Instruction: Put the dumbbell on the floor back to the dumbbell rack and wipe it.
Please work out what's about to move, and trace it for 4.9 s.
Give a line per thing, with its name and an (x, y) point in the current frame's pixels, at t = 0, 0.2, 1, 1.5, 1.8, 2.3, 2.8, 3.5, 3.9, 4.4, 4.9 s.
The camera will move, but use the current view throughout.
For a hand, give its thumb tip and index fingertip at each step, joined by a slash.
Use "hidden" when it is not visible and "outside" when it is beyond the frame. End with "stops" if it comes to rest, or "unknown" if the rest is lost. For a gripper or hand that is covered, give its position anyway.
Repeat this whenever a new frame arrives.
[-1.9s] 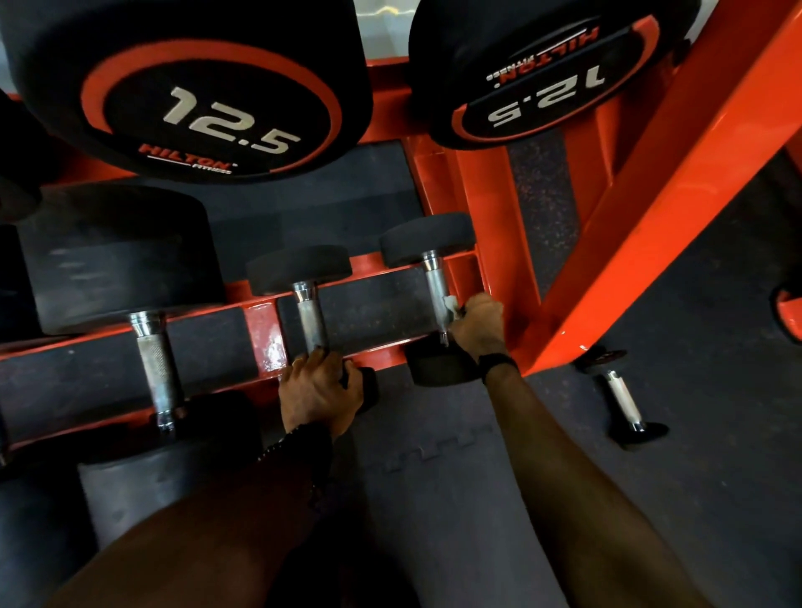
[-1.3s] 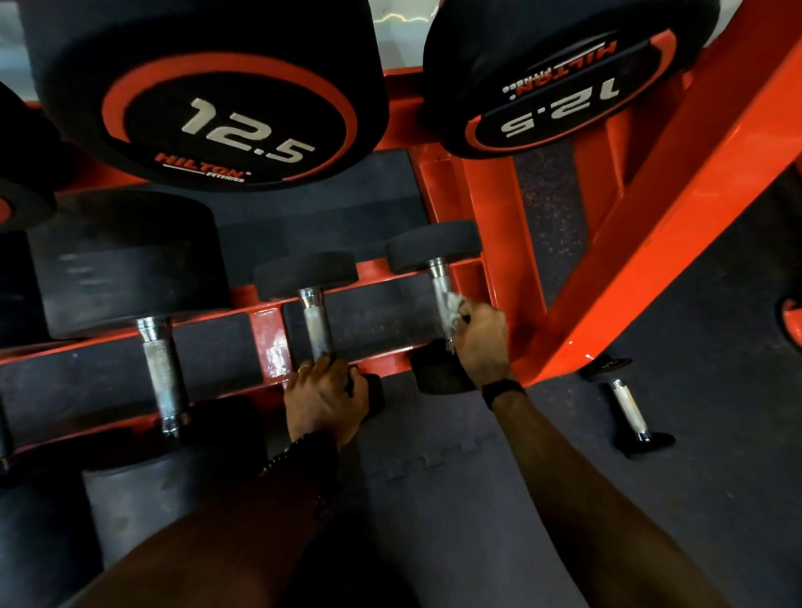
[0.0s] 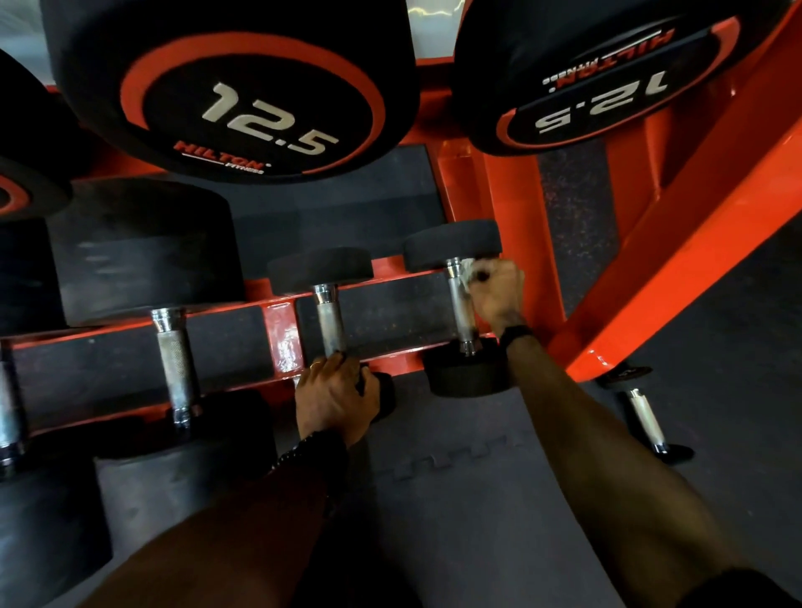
crumpled white wet wipe: (469, 271) (478, 314) (446, 326) (440, 292) (445, 318) (465, 306) (456, 280) (439, 277) (442, 273) (462, 298) (470, 316)
right hand: (473, 282)/(464, 286) (473, 326)/(474, 338) (452, 327)/(444, 320) (421, 284)/(430, 283) (438, 317)/(466, 311) (478, 308)/(474, 296) (460, 291)/(453, 286) (427, 282)/(438, 274) (434, 273)/(450, 277) (482, 298)/(482, 320) (485, 307)/(491, 302)

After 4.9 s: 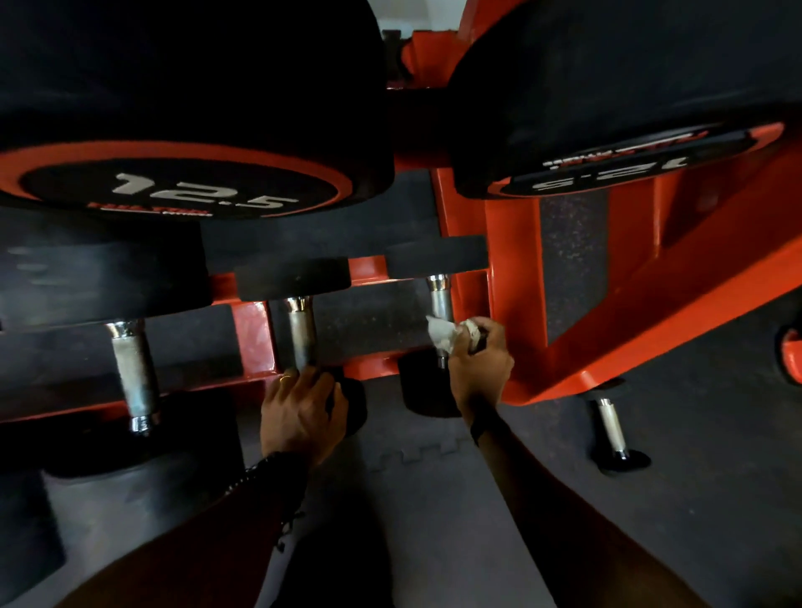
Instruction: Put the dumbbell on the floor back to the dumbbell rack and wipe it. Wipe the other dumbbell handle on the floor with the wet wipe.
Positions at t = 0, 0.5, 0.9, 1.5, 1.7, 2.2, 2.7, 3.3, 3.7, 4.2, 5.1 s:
crumpled white wet wipe: (449, 333) (464, 332) (450, 327) (559, 518) (591, 495) (531, 516) (532, 476) (478, 459) (451, 450) (447, 455) (441, 465)
small black dumbbell with chrome handle: (612, 425) (612, 425) (612, 425) (612, 425) (612, 425) (612, 425) (524, 464) (463, 486) (457, 482) (456, 480) (453, 474)
left hand: (332, 383)/(323, 399) (332, 384)/(322, 400) (336, 383)/(324, 398) (518, 517)/(515, 504) (534, 506)/(533, 482) (479, 496)/(501, 458) (490, 444)/(489, 409) (457, 444)/(455, 422) (454, 442)/(455, 422) (453, 441)/(453, 420) (460, 431)/(462, 416)
right hand: (465, 327)/(472, 321) (463, 339)/(469, 325) (458, 336)/(467, 321) (571, 514)/(568, 503) (600, 498)/(608, 489) (549, 515)/(553, 496) (528, 484)/(536, 469) (418, 473)/(456, 440) (428, 468)/(455, 440) (425, 465)/(446, 441) (431, 456)/(446, 438)

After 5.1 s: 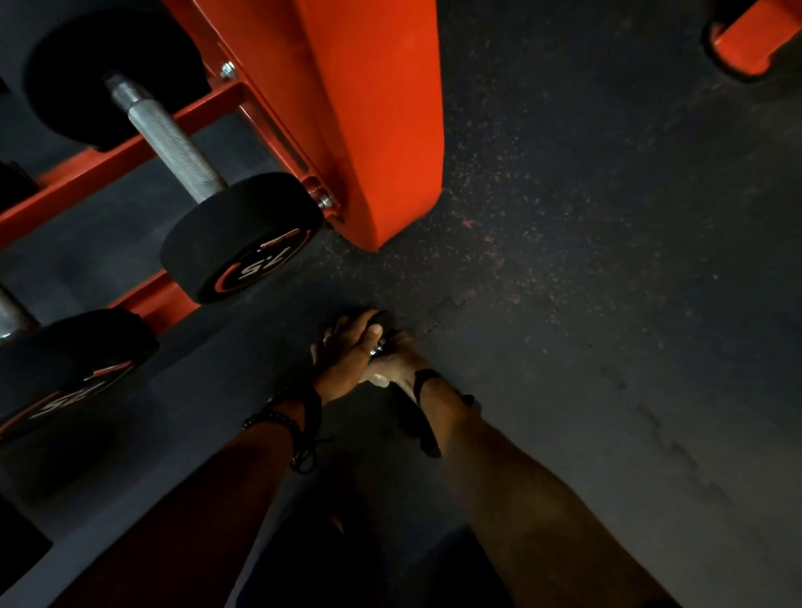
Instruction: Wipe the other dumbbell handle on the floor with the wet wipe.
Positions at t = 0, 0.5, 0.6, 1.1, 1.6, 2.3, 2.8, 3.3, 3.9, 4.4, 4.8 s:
crumpled white wet wipe: (380, 379) (379, 361) (387, 352) (384, 350) (424, 392) (386, 357) (390, 358) (408, 364) (414, 366) (409, 384) (404, 400)
left hand: (371, 324)/(374, 308) (378, 320)/(380, 306) (377, 320)/(380, 306) (374, 322)/(377, 308) (375, 323)/(378, 308) (373, 323)/(377, 308) (379, 324)/(378, 311) (369, 326)/(373, 311) (379, 323)/(377, 311) (386, 320)/(381, 309) (391, 314)/(382, 308)
right hand: (354, 373)/(374, 347) (383, 356)/(385, 343) (389, 341)/(389, 346) (388, 358)/(381, 349) (428, 393)/(423, 381) (391, 362)/(384, 357) (400, 363)/(400, 364) (405, 367)/(411, 379) (398, 380)/(408, 378) (369, 383)/(387, 371) (404, 387)/(413, 355)

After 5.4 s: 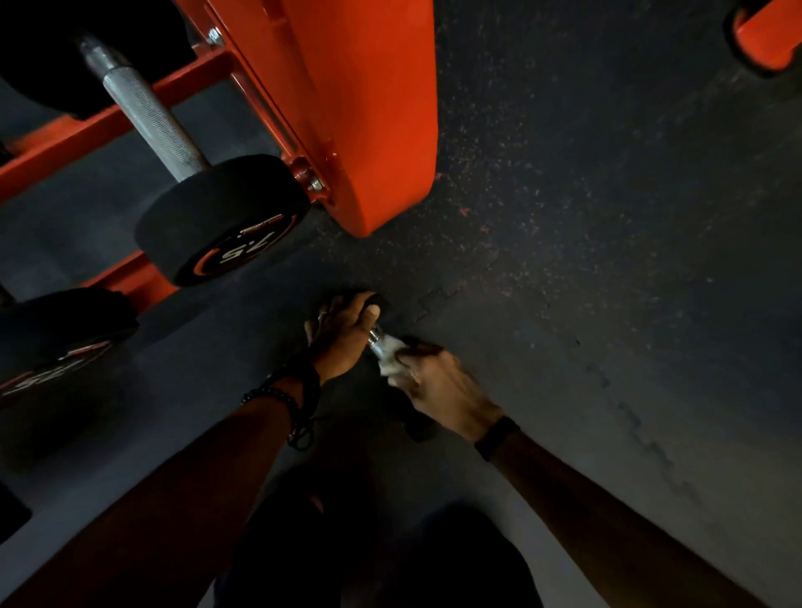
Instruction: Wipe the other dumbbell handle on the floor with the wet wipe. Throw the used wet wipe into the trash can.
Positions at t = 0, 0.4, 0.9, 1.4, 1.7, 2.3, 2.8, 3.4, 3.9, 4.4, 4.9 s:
crumpled white wet wipe: (392, 357) (419, 382) (413, 393) (407, 404) (412, 403) (415, 398) hidden hidden outside hidden hidden
small black dumbbell with chrome handle: (395, 362) (393, 370) (384, 371) (390, 374) (393, 371) (393, 368) (397, 373) (399, 372) outside outside hidden
left hand: (370, 305)/(370, 291) (370, 305)/(371, 292) (367, 307)/(369, 293) (368, 308)/(370, 293) (369, 307)/(369, 294) (369, 306)/(370, 293) (367, 308)/(368, 296) (374, 305)/(368, 293) (727, 208)/(680, 178) unknown
right hand: (394, 369)/(389, 358) (417, 390)/(416, 381) (406, 381)/(413, 356) (369, 384)/(395, 360) (374, 404)/(397, 363) (417, 399)/(421, 365) (394, 395)/(409, 358) (417, 374)/(422, 357) outside unknown

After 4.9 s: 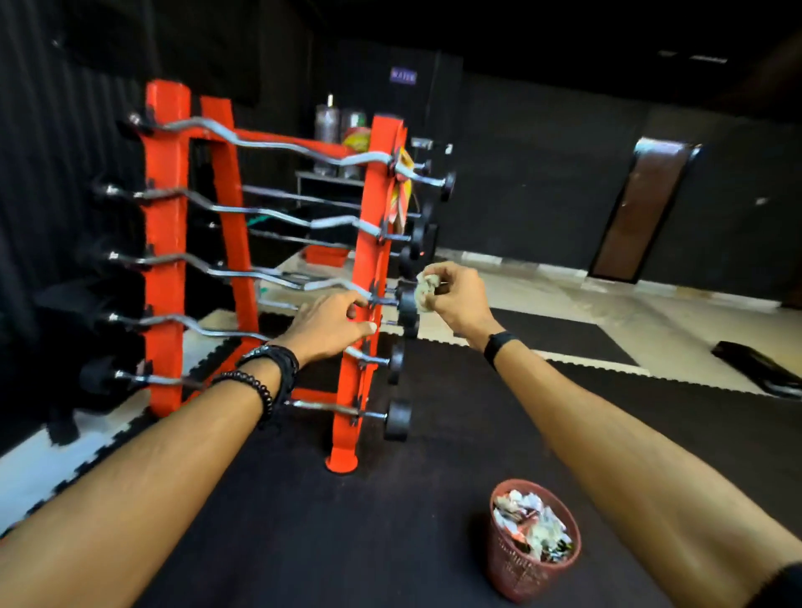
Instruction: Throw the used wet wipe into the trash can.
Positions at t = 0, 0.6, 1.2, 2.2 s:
crumpled white wet wipe: (426, 291) (758, 216) (721, 214) (619, 386)
left hand: (377, 328)/(368, 308) (644, 247)/(622, 230) (621, 225)/(607, 214) (591, 385)/(584, 383)
right hand: (428, 300)/(424, 284) (785, 222)/(766, 211) (728, 234)/(714, 206) (620, 390)/(621, 388)

